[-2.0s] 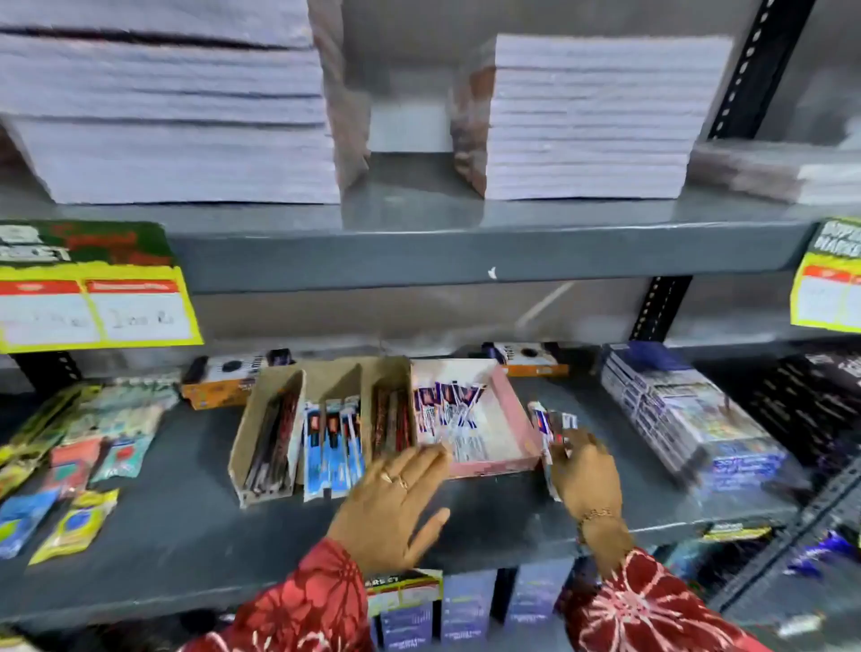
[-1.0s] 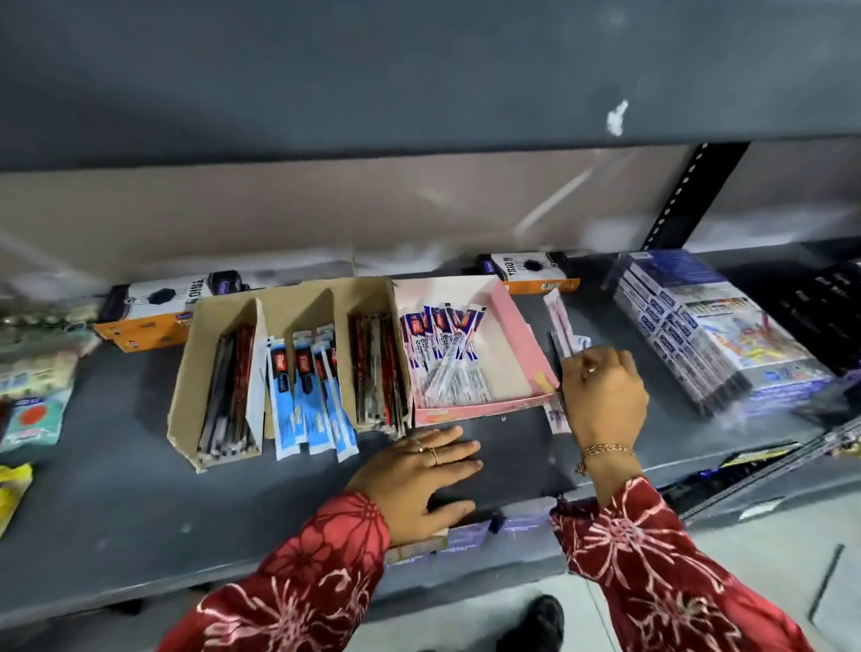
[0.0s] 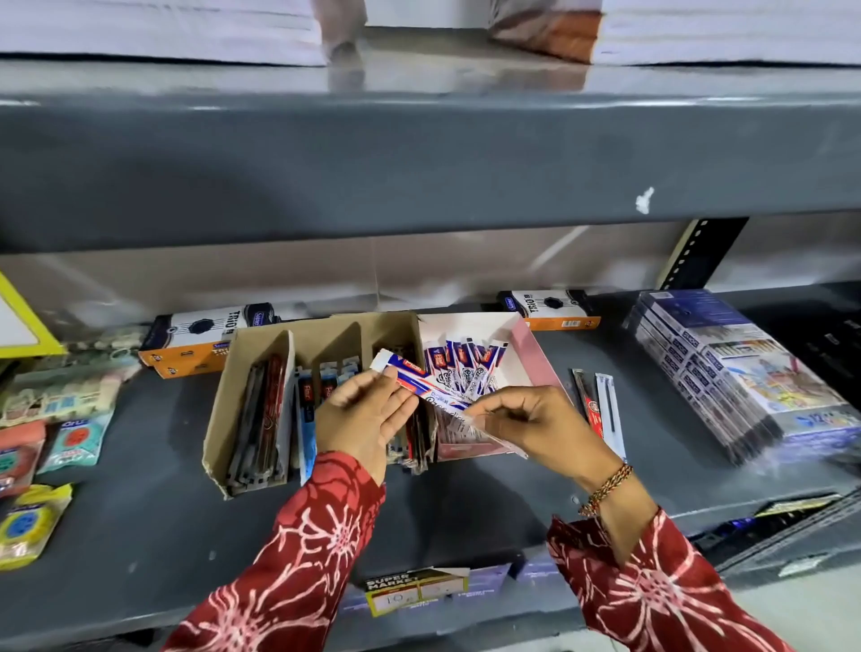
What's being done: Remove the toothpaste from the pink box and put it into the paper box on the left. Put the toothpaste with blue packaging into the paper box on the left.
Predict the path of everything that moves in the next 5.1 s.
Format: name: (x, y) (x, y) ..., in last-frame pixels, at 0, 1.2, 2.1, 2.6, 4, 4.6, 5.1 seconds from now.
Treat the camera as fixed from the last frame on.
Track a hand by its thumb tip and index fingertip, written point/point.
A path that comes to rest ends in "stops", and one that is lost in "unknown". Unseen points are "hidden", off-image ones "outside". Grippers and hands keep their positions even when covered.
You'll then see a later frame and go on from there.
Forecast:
white and purple packet: (444, 401) (479, 390) stops
light blue packet: (609, 413) (609, 413) (599, 404) (630, 382) (365, 430) (312, 445) (337, 455)
left hand: (392, 374)/(390, 373) (486, 531)/(493, 502) (493, 544)/(493, 515) (496, 545)/(494, 514) (344, 555)/(337, 501) (341, 568)/(334, 518) (378, 557)/(375, 522)
right hand: (475, 421)/(461, 413) (541, 390)/(527, 395) (601, 424)/(619, 433) (628, 405)/(615, 406) (414, 439)/(410, 413) (334, 426)/(363, 433) (589, 409)/(589, 414)

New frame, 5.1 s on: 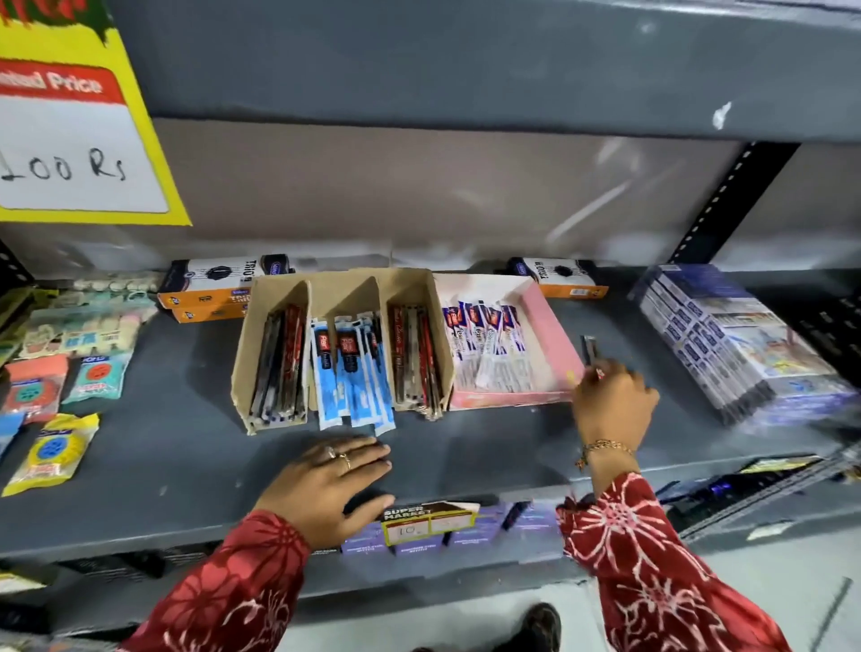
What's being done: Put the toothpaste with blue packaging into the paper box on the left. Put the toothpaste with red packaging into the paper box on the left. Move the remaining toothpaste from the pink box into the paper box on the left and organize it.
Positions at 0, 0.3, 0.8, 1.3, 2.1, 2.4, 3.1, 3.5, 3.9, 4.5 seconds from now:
red packet: (592, 358) (601, 373) (620, 343) (427, 379) (427, 337) (417, 354) stops
white and purple packet: (585, 409) (585, 409) (585, 409) (585, 409) (585, 409) (585, 409) (585, 403) (586, 355) (493, 312) (454, 379)
left hand: (398, 488)/(391, 462) (448, 488)/(447, 467) (451, 488)/(447, 468) (394, 352)/(397, 362) (426, 505)/(424, 471) (419, 501)/(423, 471) (418, 498)/(424, 469) (417, 505)/(426, 471) (419, 382)/(421, 367) (381, 340)/(394, 348)
right hand: (597, 367)/(595, 373) (602, 393)/(614, 406) (631, 379)/(631, 377) (478, 418)/(472, 406) (443, 344)/(435, 348) (425, 343)/(424, 343) (570, 399)/(584, 410) (597, 385)/(604, 405) (532, 357)/(528, 377) (498, 398)/(491, 403)

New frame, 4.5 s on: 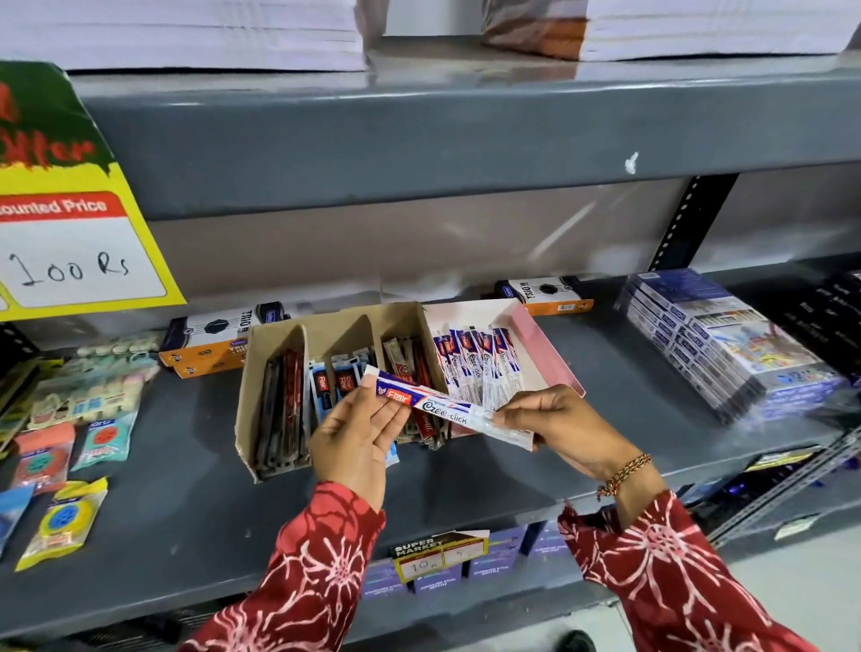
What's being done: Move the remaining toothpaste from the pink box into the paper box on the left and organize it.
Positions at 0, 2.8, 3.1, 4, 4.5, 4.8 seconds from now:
right hand: (494, 421)/(487, 427) (506, 384)/(499, 373) (510, 351)/(499, 340) (420, 473)/(409, 460) (391, 460)/(374, 450) (387, 461)/(365, 450)

